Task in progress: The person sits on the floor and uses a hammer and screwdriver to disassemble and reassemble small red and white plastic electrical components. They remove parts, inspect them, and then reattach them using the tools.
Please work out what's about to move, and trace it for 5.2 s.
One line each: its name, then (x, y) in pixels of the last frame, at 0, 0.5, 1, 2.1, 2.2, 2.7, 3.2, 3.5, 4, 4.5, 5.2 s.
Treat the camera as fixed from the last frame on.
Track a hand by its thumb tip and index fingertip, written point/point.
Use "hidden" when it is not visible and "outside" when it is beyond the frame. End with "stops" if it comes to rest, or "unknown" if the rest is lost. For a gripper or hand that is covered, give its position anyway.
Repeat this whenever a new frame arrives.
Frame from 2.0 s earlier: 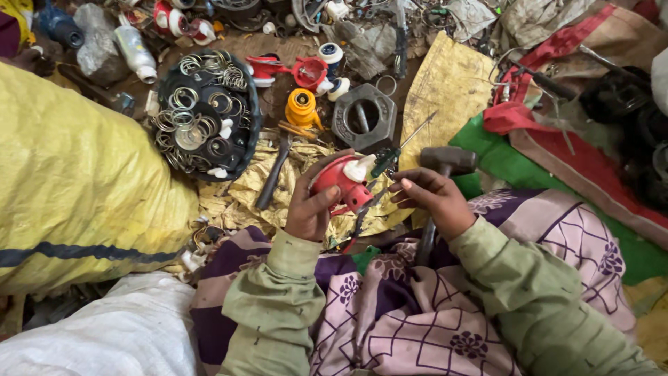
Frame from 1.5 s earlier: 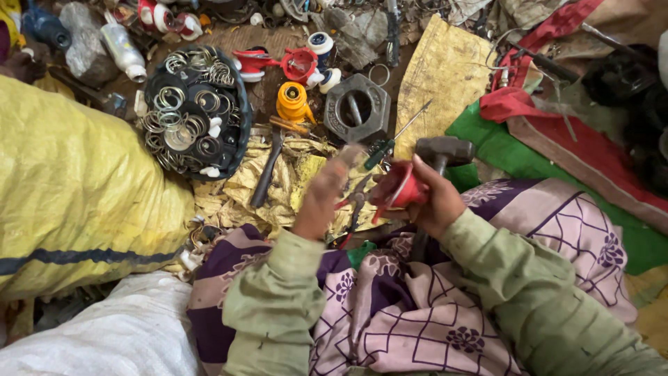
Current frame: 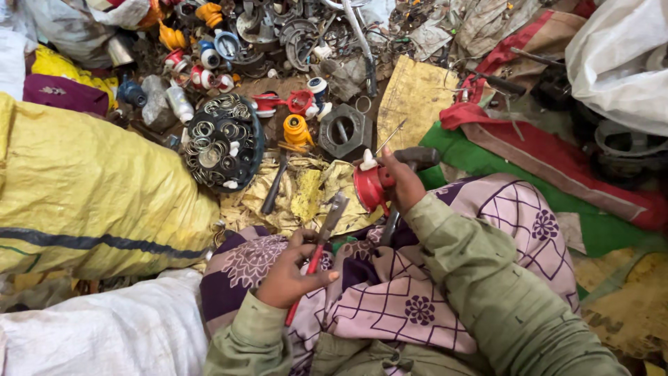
red regulator housing: (373, 185) (367, 194) (367, 180) (366, 165) (367, 163) (372, 164) (370, 158) (370, 166) (371, 169) (372, 169) (363, 182)
white plastic knob with brass stem: (367, 161) (362, 171) (362, 164) (363, 150) (363, 148) (369, 150) (366, 143) (366, 152) (366, 151) (366, 150) (371, 168)
red-handled pliers: (322, 240) (336, 231) (337, 214) (346, 181) (348, 178) (357, 175) (353, 173) (354, 177) (354, 181) (357, 179) (332, 200)
steel hammer: (414, 162) (414, 162) (414, 162) (418, 160) (413, 153) (365, 125) (404, 95) (448, 102) (345, 146) (400, 129) (425, 152)
left hand: (335, 278)/(326, 262) (340, 247)/(322, 236) (342, 235)/(326, 234) (335, 191)/(324, 195) (336, 189)/(326, 191) (341, 186)/(333, 191) (341, 183)/(331, 187) (339, 185)/(332, 186) (345, 190)/(334, 191) (346, 192)/(335, 189) (322, 208)/(308, 204)
right hand: (388, 148)/(361, 161) (373, 165)/(359, 175) (390, 149)/(387, 150) (414, 175)/(417, 184) (419, 188)/(423, 186) (385, 156)/(392, 144) (419, 138)/(429, 146) (430, 152)/(429, 134) (373, 170)/(400, 172) (398, 165)/(402, 153) (419, 184)/(447, 184)

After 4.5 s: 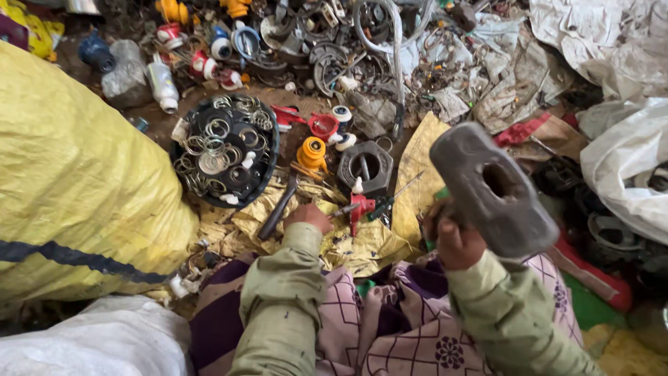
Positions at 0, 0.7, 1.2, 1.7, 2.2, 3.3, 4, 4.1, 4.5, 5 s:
red regulator housing: (360, 206) (364, 221) (372, 237) (356, 229) (367, 208) (358, 173) (358, 171) (346, 158) outside hidden
white plastic knob with brass stem: (357, 186) (375, 209) (391, 232) (400, 224) (422, 213) (405, 211) (402, 210) (406, 207) (403, 202) (400, 204)
red-handled pliers: (339, 212) (323, 234) (333, 243) (317, 239) (324, 228) (324, 208) (326, 214) (314, 198) (15, 77) (212, 170)
steel hammer: (488, 193) (432, 204) (442, 217) stops
left hand: (330, 224)/(316, 219) (314, 241)/(299, 233) (326, 247)/(315, 238) (302, 244)/(297, 230) (310, 235)/(299, 221) (332, 222)/(324, 218) (336, 223)/(348, 226) (328, 215)/(340, 215) outside/(34, 40) (226, 150)/(234, 153)
right hand: (447, 221)/(439, 206) (409, 231)/(432, 235) (393, 225)/(393, 228) (411, 226)/(407, 216) (435, 210)/(425, 196) (414, 203)/(406, 194) (410, 202)/(401, 192) (409, 201)/(402, 188) (404, 196)/(398, 183) (405, 198)/(396, 185)

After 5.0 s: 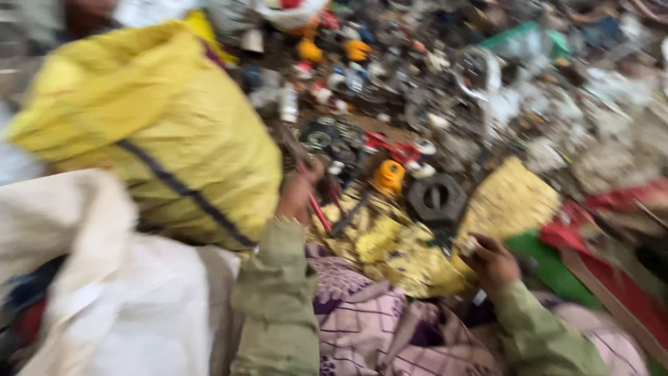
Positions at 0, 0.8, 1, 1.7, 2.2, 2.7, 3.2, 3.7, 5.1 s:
white plastic knob with brass stem: (469, 245) (448, 262) (449, 264) (450, 258) (446, 265) (441, 271) (444, 268) (440, 260) (445, 266)
left hand: (321, 159)/(326, 163) (441, 284)/(440, 254) (440, 278)/(443, 259) (445, 279)/(446, 256) (448, 275)/(448, 249) (442, 276)/(446, 258) (443, 274)/(444, 254) (431, 257)/(429, 247) (430, 266)/(430, 241)
right hand: (475, 240)/(468, 226) (462, 264)/(454, 254) (462, 266)/(454, 257) (458, 267)/(449, 247) (449, 278)/(444, 255) (440, 290)/(444, 264) (439, 288)/(448, 262) (453, 273)/(448, 262) (450, 284)/(444, 257)

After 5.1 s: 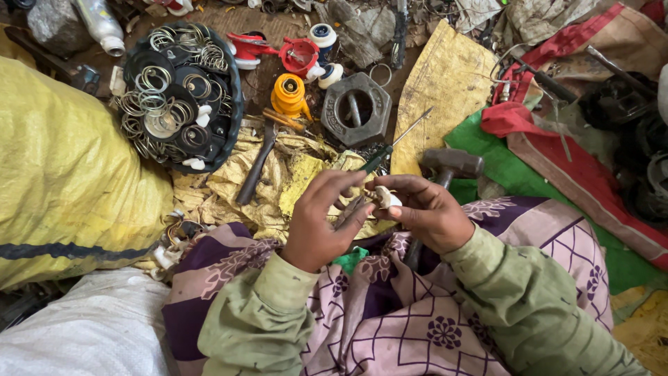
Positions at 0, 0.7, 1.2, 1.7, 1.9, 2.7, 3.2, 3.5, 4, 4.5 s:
white plastic knob with brass stem: (385, 197) (372, 206) (378, 204) (380, 201) (378, 198) (378, 196) (380, 191) (377, 193) (376, 197) (371, 202)
left hand: (367, 208)/(360, 178) (363, 218)/(360, 205) (365, 218)/(364, 207) (367, 203)/(364, 201) (370, 201)/(362, 199) (368, 205)/(360, 201) (367, 201)/(361, 184) (366, 200)/(361, 187) (372, 200)/(365, 178) (366, 200)/(372, 190)
right hand: (395, 212)/(382, 182) (383, 201)/(394, 221) (387, 196)/(399, 221) (389, 181)/(394, 218) (389, 183)/(397, 219) (390, 186)/(389, 217) (395, 179)/(393, 214) (390, 181)/(386, 217) (384, 197)/(378, 210) (380, 200)/(373, 213)

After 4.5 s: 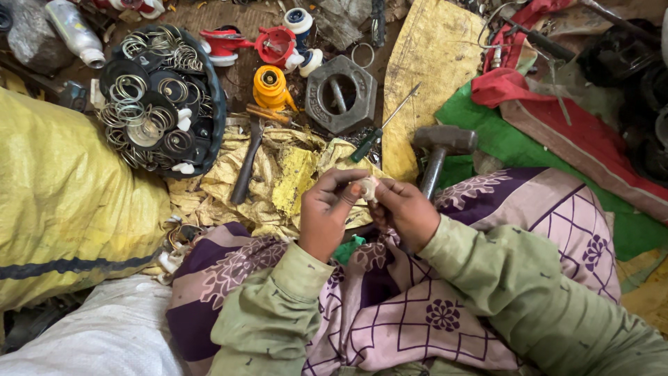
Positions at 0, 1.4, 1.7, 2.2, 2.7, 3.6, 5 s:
white plastic knob with brass stem: (366, 188) (359, 199) (364, 198) (361, 182) (362, 199) (410, 179) (276, 146)
left hand: (360, 187)/(365, 176) (360, 208)/(371, 179) (364, 208)/(370, 187) (337, 184)/(339, 165) (360, 216)/(361, 206) (419, 210)/(404, 205) (265, 159)/(260, 150)
right hand: (377, 185)/(371, 199) (375, 205)/(372, 225) (376, 203)/(371, 223) (367, 193)/(371, 197) (375, 193)/(377, 197) (406, 191)/(408, 170) (421, 143)/(406, 175)

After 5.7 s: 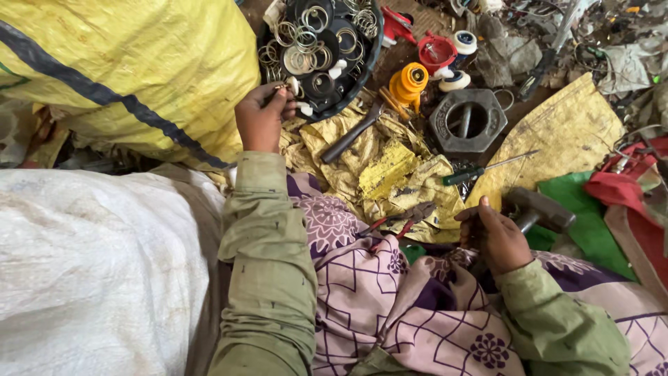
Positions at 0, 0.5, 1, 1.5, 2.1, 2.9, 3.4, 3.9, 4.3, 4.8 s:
red regulator with white ring: (436, 51) (436, 51) (436, 51) (436, 51) (436, 51) (440, 52) (442, 53) (442, 51) (483, 71) (496, 181)
left hand: (283, 90)/(284, 83) (287, 88)/(287, 76) (319, 96)/(314, 87) (362, 89)/(364, 85) (422, 92)/(427, 90) (437, 96)/(441, 93) (437, 92)/(443, 85) (440, 94)/(446, 91) (446, 95)/(449, 97) (433, 140)/(431, 139)
right hand: (487, 202)/(460, 218) (485, 201)/(458, 219) (464, 208)/(444, 223) (490, 196)/(491, 192) (483, 69)/(498, 20) (440, 36)/outside (451, 55)/(458, 9) (441, 82)/(461, 14) (494, 88)/(543, 36) (541, 181)/(490, 166)

